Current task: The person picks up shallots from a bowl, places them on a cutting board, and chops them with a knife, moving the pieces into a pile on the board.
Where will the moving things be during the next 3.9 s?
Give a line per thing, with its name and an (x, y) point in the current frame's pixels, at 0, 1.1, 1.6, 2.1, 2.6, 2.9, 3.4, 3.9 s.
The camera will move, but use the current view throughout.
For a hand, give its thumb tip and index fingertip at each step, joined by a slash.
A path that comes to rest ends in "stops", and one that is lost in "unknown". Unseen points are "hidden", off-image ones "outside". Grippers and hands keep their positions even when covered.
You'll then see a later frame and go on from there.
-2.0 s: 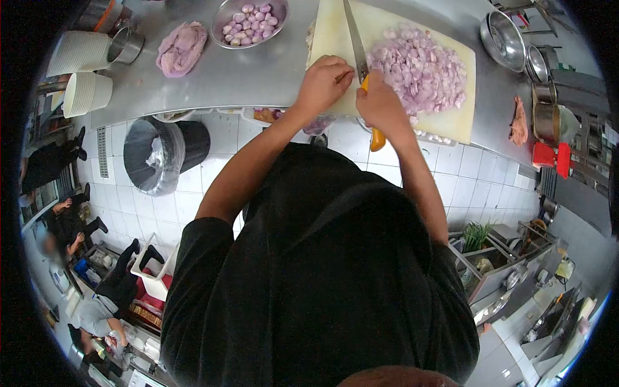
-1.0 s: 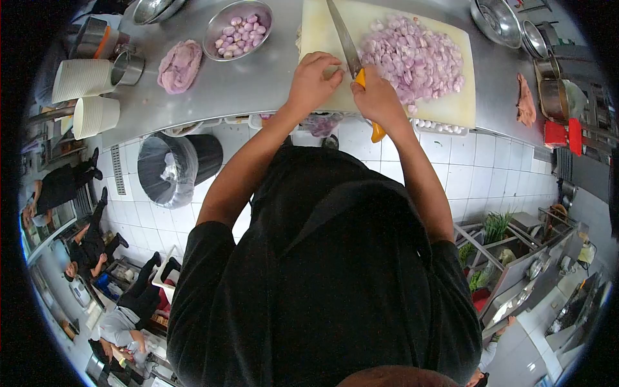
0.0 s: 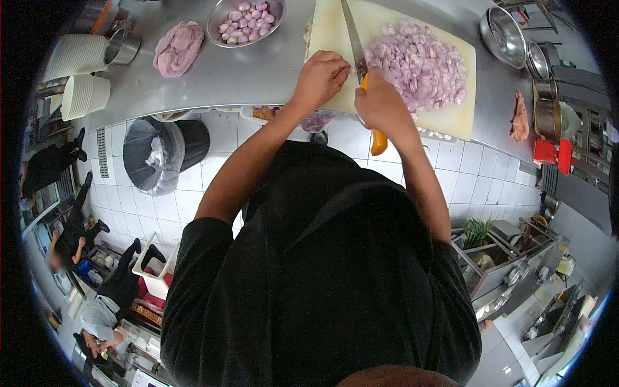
knife with yellow handle: (362, 70) (355, 66) (352, 63) (350, 62) (377, 59) (377, 59) (376, 61) (365, 74)
peeled purple shallot: (346, 69) (346, 70) (346, 71) (316, 60) hidden hidden hidden hidden
peeled purple shallot: hidden hidden hidden hidden hidden hidden (336, 51) (340, 72)
left hand: (346, 73)/(347, 66) (344, 73)/(346, 67) (346, 73)/(347, 66) (330, 57)/(331, 49) (252, 11)/(247, 3) (270, 8)/(260, 3) (340, 55)/(339, 45) (352, 72)/(352, 67)
right hand: (359, 88)/(369, 81) (355, 84)/(363, 77) (349, 86)/(358, 81) (352, 89)/(363, 78) (374, 85)/(384, 77) (375, 87)/(384, 79) (373, 88)/(383, 79) (363, 96)/(374, 84)

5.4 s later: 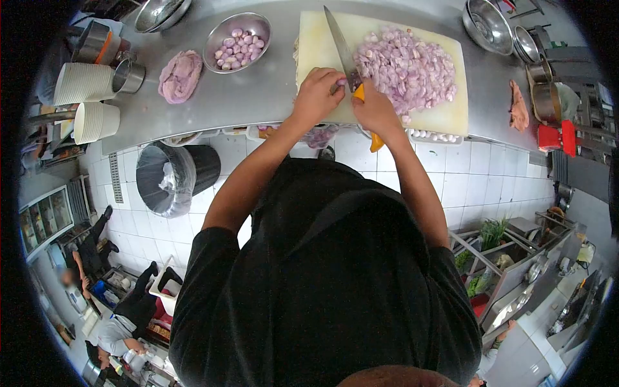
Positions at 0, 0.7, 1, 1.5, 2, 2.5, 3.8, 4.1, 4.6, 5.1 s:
knife with yellow handle: (352, 75) (355, 82) (354, 79) (346, 73) (342, 75) (345, 77) (345, 83) (345, 82) (362, 79) (367, 85)
right hand: (356, 100)/(364, 89) (354, 101)/(365, 91) (355, 100)/(364, 96) (350, 93)/(357, 85) (348, 96)/(356, 88) (349, 100)/(357, 90) (349, 104)/(357, 96) (348, 103)/(356, 96) (368, 100)/(373, 93) (369, 108)/(377, 101)

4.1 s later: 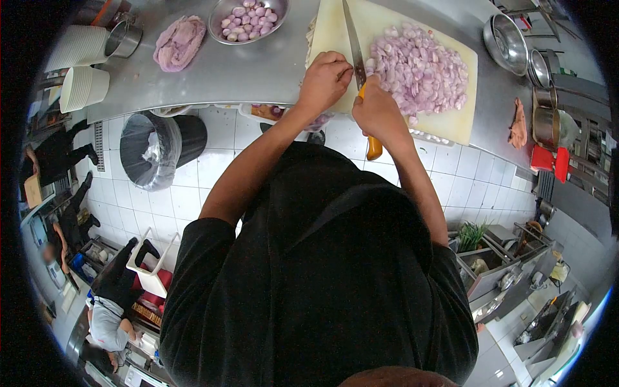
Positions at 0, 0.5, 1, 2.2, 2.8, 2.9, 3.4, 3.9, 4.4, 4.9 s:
knife with yellow handle: (361, 74) (382, 75) (384, 81) (362, 82) (366, 83) (366, 83) (365, 79) (360, 71) (365, 79) (364, 77)
left hand: (349, 73)/(350, 69) (359, 75)/(361, 61) (354, 76)/(349, 69) stops
right hand: (361, 96)/(370, 90) (385, 98)/(390, 91) (382, 105)/(391, 99) (361, 107)/(367, 96) (365, 108)/(370, 95) (364, 107)/(369, 95) (366, 98)/(370, 93) (358, 96)/(362, 85) (364, 104)/(370, 91) (363, 101)/(368, 89)

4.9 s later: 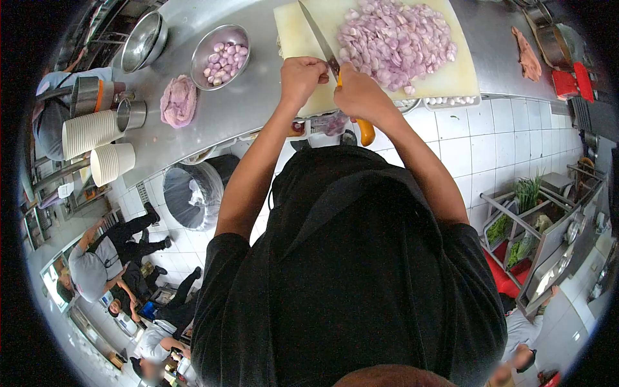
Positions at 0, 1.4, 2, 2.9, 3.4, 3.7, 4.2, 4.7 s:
knife with yellow handle: (336, 69) (342, 62) (332, 58) (345, 60) (337, 67) (335, 67) (331, 59) (339, 55)
peeled purple shallot: hidden hidden hidden (314, 61) (323, 64) (322, 64) (322, 64) (329, 65)
left hand: (324, 65)/(327, 68) (258, 80)/(254, 74) (238, 56)/(242, 47) (319, 65)/(316, 53) (322, 64)/(321, 60) (322, 64)/(321, 60) (323, 66)/(323, 59) (331, 69)/(331, 59)
right hand: (344, 91)/(347, 78) (352, 85)/(359, 74) (339, 86)/(348, 75) (347, 81)/(357, 71) (342, 89)/(352, 78) (341, 87)/(348, 77) (339, 81)/(345, 69) (346, 76)/(353, 66)

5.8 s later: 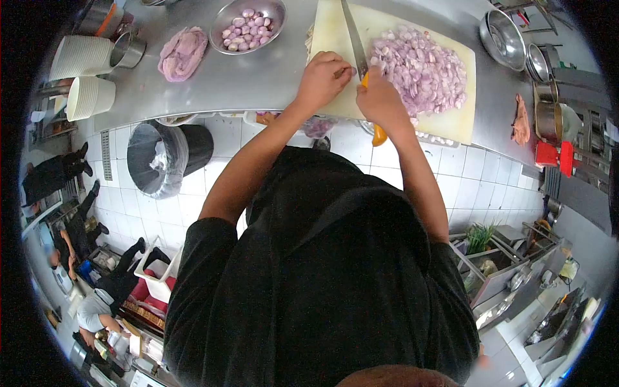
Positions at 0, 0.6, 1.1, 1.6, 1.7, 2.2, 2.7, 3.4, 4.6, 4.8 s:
knife with yellow handle: (362, 66) (362, 67) (357, 65) (355, 64) (359, 69) (354, 65) (350, 63) (380, 56) (364, 66) (353, 76)
left hand: (350, 73)/(348, 67) (346, 73)/(348, 68) (345, 73)/(347, 68) (343, 73)/(347, 69) (345, 73)/(347, 68) (345, 72)/(347, 67) (344, 74)/(347, 68) (371, 65)/(369, 57) (402, 46)/(416, 36) (300, 15)/(304, 3)
right hand: (360, 85)/(370, 77) (362, 91)/(369, 82) (360, 86)/(368, 79) (356, 85)/(364, 77) (358, 88)/(367, 82) (356, 88)/(362, 82) (352, 86)/(358, 78) (384, 93)/(399, 82) (369, 104)/(377, 84) (356, 111)/(362, 95)

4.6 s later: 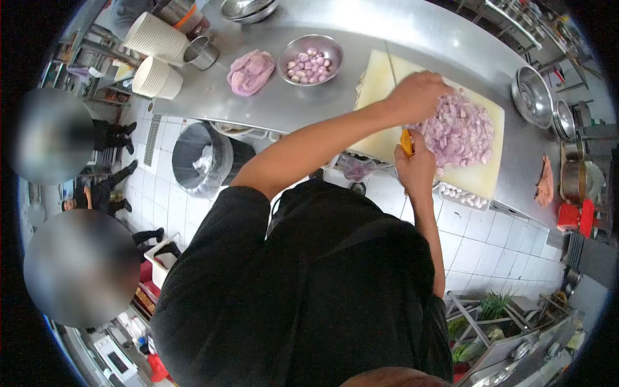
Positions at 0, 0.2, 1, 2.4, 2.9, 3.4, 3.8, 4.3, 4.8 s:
knife with yellow handle: (401, 114) (392, 123) (410, 126) (403, 132) (397, 119) (397, 118) (395, 117) (403, 121) (406, 133)
left hand: (433, 98)/(446, 90) (354, 62)/(358, 52) (318, 52)/(319, 45) (387, 126)/(390, 117) stops
right hand: (401, 147)/(410, 131) (390, 153)/(398, 141) (408, 152)/(417, 141) (402, 151)/(411, 146) (394, 139)/(403, 135) (393, 138)/(404, 134) (390, 137)/(400, 132) (403, 144)/(412, 138) (405, 156)/(414, 149)

